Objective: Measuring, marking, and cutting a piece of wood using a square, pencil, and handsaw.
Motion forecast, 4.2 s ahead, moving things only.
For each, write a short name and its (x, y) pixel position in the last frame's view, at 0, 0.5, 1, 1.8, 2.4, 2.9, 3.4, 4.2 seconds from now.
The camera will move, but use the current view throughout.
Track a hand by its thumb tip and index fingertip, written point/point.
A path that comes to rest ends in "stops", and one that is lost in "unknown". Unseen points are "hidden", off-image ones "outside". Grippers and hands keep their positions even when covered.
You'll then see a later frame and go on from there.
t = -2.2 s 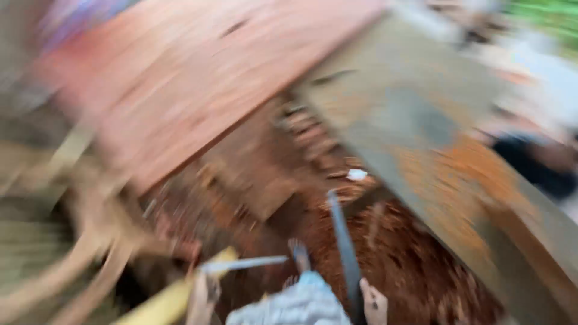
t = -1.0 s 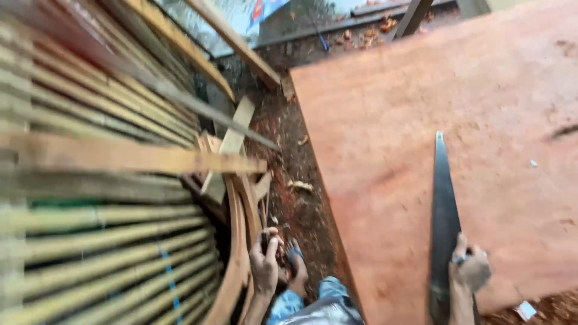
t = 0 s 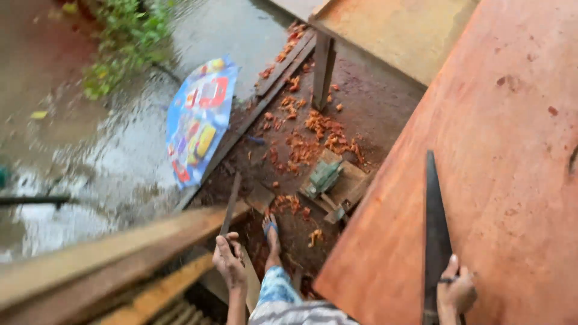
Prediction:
handsaw: (437, 246) (447, 223) (398, 65) outside outside stops
metal try square: (230, 212) (228, 77) outside outside outside outside outside outside
black and clear pen: (447, 281) (417, 165) (391, 64) outside outside hidden hidden outside
left hand: (218, 240)/(237, 236) (213, 89)/(229, 100) outside outside outside outside outside outside
right hand: (455, 258)/(454, 274) (455, 230)/(445, 250) (409, 46)/(396, 64) outside outside outside outside outside

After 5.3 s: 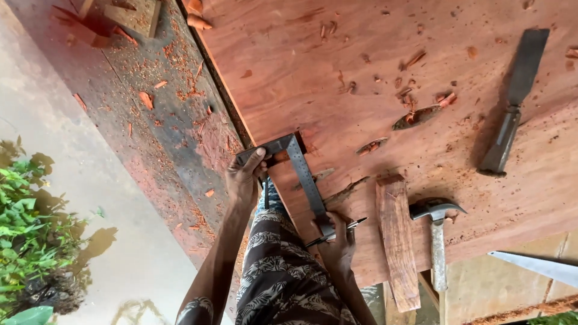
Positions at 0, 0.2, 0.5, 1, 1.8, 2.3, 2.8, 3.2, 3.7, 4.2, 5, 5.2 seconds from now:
metal try square: (303, 172) (304, 171) (305, 170) (306, 168) (308, 171) (370, 216) outside (414, 302) (404, 294) (404, 300) (415, 309) (415, 308)
black and clear pen: (336, 233) (338, 232) (339, 233) (342, 231) (342, 230) (377, 290) outside outside outside outside (425, 324) outside
reddish-brown piece of wood: (397, 242) (397, 242) (397, 242) (397, 242) (397, 242) (397, 242) (391, 246) (343, 235) (326, 228) stops
left hand: (262, 153)/(259, 156) (261, 153)/(255, 155) (262, 152)/(254, 156) (264, 149)/(239, 153) (266, 150)/(258, 152) (327, 194)/(325, 191) (385, 264)/(422, 271) (354, 273)/(380, 252) (408, 274)/(418, 269) (411, 275)/(420, 270) (421, 281)/(428, 278) (421, 281)/(427, 277)
right hand: (314, 221)/(328, 214) (317, 220)/(329, 212) (316, 221)/(330, 214) (320, 221)/(333, 212) (320, 220)/(333, 210) (357, 268)/(382, 264) outside outside (379, 324)/(373, 318) outside (427, 305)/(430, 303) (417, 310)/(418, 309)

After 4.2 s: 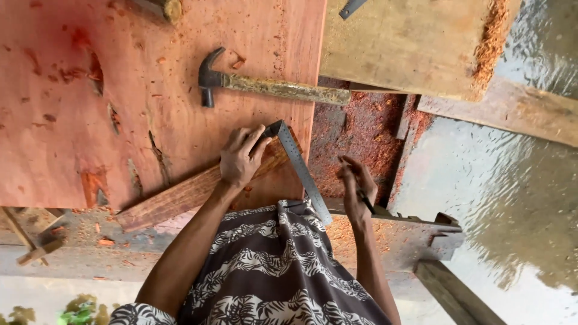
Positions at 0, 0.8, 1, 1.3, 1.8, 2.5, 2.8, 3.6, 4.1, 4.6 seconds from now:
metal try square: (296, 158) (297, 158) (297, 158) (297, 158) (297, 157) (297, 158) (298, 158) (295, 159) (305, 87) (193, 98)
black and clear pen: (363, 196) (318, 159) (324, 166) (325, 159) (326, 167) (317, 157) (329, 176) hidden hidden (239, 128)
reddish-brown piece of wood: (206, 188) (206, 188) (206, 188) (206, 188) (206, 188) (206, 188) (206, 188) (206, 188) (194, 209) (126, 255)
left hand: (269, 138)/(263, 127) (264, 135)/(263, 127) (265, 135)/(263, 126) (265, 136)/(263, 127) (264, 135)/(263, 128) (265, 135)/(262, 127) (266, 136)/(263, 129) (260, 138)/(258, 128) (209, 213)/(182, 201) (128, 255)/(100, 247)
right hand: (345, 167)/(341, 158) (293, 143)/(294, 138) (302, 153)/(301, 152) (305, 144)/(301, 141) (304, 152)/(301, 150) (295, 142)/(293, 139) (306, 167)/(306, 165) (313, 169)/(311, 170) (315, 149)/(316, 173) (198, 149)/(207, 167)

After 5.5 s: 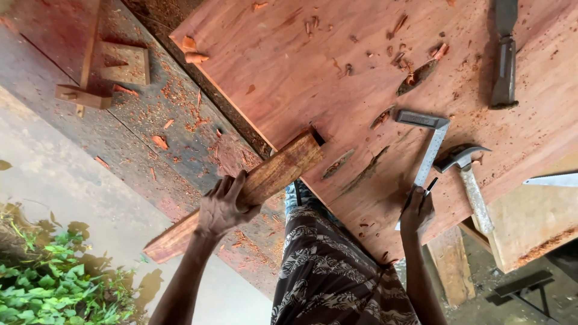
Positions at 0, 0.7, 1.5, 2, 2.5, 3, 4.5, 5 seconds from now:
handsaw: (555, 181) (555, 181) (555, 181) (555, 181) (555, 181) (555, 181) (539, 304) outside
metal try square: (434, 146) (436, 150) (435, 135) (440, 130) (439, 143) stops
black and clear pen: (429, 190) (434, 192) (434, 182) (421, 159) (420, 175) stops
reddish-brown piece of wood: (239, 196) (242, 195) (252, 190) (274, 208) (391, 219) (417, 230) (423, 249) (493, 286)
left hand: (261, 208)/(244, 176) (264, 206)/(249, 173) (268, 203)/(252, 172) (279, 219)/(274, 185) (388, 241)/(412, 220) (406, 242)/(429, 228) (398, 259)/(428, 237) (475, 289)/(503, 273)
right hand: (423, 186)/(410, 195) (427, 193)/(414, 198) (438, 174)/(429, 171) (442, 179)/(457, 169) outside/(570, 221) (560, 180)/(557, 189) outside outside

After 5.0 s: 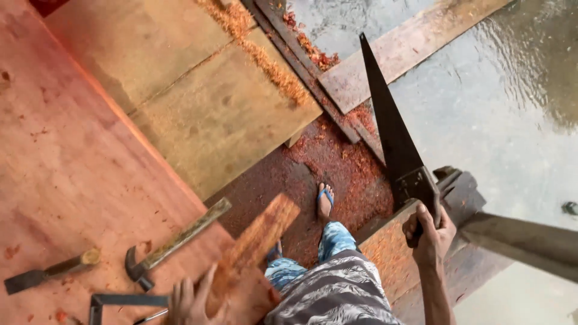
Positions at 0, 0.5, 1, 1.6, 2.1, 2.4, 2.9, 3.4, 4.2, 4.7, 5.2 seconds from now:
handsaw: (398, 144) (433, 92) (361, 22) outside outside outside outside outside outside outside outside
reddish-brown piece of wood: (230, 271) (247, 114) (193, 23) (221, 50) (215, 37) (196, 23) outside (190, 14) (189, 14) (186, 9) (185, 7)
left hand: (230, 295)/(213, 265) (246, 131)/(256, 110) (195, 50)/(198, 22) (236, 71)/(230, 45) (288, 54)/(272, 6) (241, 46)/(227, 11) outside outside/(244, 0) outside/(245, 2) outside outside
right hand: (420, 205)/(420, 216) (451, 152)/(449, 168) (375, 80)/(397, 68) (358, 32)/(366, 32) (360, 11)/(361, 22) (352, 23)/(353, 33) (307, 18)/outside (289, 6)/outside (295, 22)/(299, 14) (315, 43)/(317, 34) (308, 34)/(309, 20)

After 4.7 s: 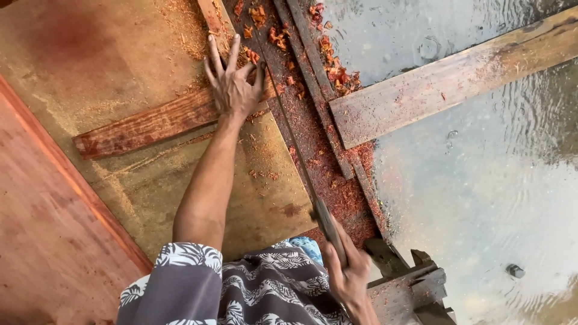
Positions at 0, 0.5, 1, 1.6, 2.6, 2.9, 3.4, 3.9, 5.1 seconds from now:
handsaw: (301, 162) (297, 149) (275, 83) (271, 61) (265, 59) (275, 105) (315, 189) (279, 97) (267, 62)
left hand: (262, 64)/(259, 72) (263, 63)/(260, 73) (263, 66)/(261, 66) (264, 67)/(262, 70) (233, 68)/(230, 81) (232, 72)/(230, 86) (232, 73)/(230, 75) (233, 71)/(231, 85) (231, 73)/(230, 77)
right hand: (329, 247)/(335, 220) (323, 234)/(330, 205) (294, 149)/(302, 126) (289, 125)/(295, 104) (279, 132)/(285, 110) (293, 175)/(299, 152) (352, 290)/(353, 261) (298, 168)/(304, 144) (288, 133)/(296, 109)

